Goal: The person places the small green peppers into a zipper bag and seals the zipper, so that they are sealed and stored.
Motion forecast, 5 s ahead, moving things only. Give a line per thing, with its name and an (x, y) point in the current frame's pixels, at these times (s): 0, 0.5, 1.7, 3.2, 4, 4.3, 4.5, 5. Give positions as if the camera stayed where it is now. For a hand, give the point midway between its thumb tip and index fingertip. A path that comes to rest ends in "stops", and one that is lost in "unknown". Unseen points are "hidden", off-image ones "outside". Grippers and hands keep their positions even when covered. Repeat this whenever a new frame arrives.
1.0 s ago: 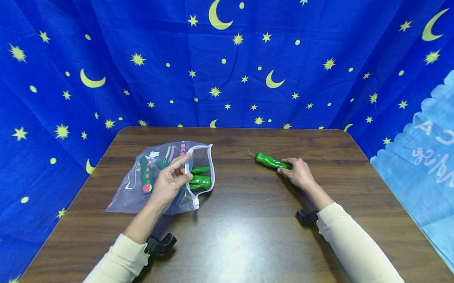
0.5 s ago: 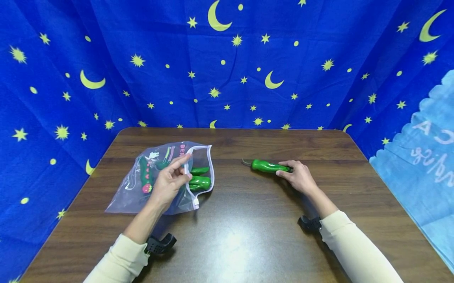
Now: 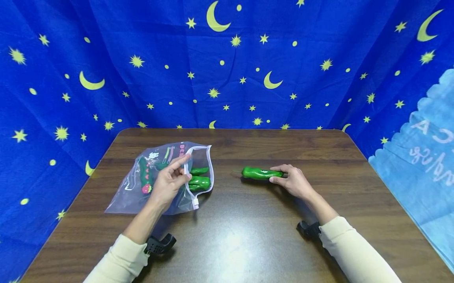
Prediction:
small green pepper: (261, 174) (252, 182) (240, 185) (206, 179) (197, 181) (195, 182) stops
right hand: (268, 175) (260, 182) (248, 184) (214, 180) (203, 179) (198, 180) (197, 181) (203, 180)

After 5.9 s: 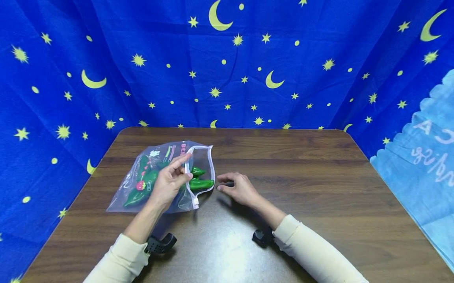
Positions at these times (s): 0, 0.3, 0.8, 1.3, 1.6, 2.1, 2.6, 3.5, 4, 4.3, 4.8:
left hand: (188, 165) (188, 165) (189, 165) (189, 165) (190, 165) (190, 169) (184, 177) (183, 213) (186, 226) (189, 228) (193, 224)
right hand: (216, 183) (211, 185) (202, 185) (198, 185) (205, 184) (214, 186) (213, 189) (204, 208) (200, 221) stops

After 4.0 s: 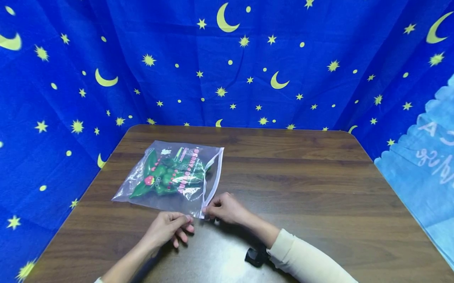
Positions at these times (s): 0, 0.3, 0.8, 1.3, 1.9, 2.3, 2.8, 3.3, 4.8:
left hand: (190, 219) (194, 222) (197, 218) (199, 216) (198, 219) (196, 220) (195, 222) (196, 222) (206, 224)
right hand: (204, 215) (203, 216) (202, 213) (201, 210) (205, 197) (207, 187) (209, 173) (211, 162) (220, 154)

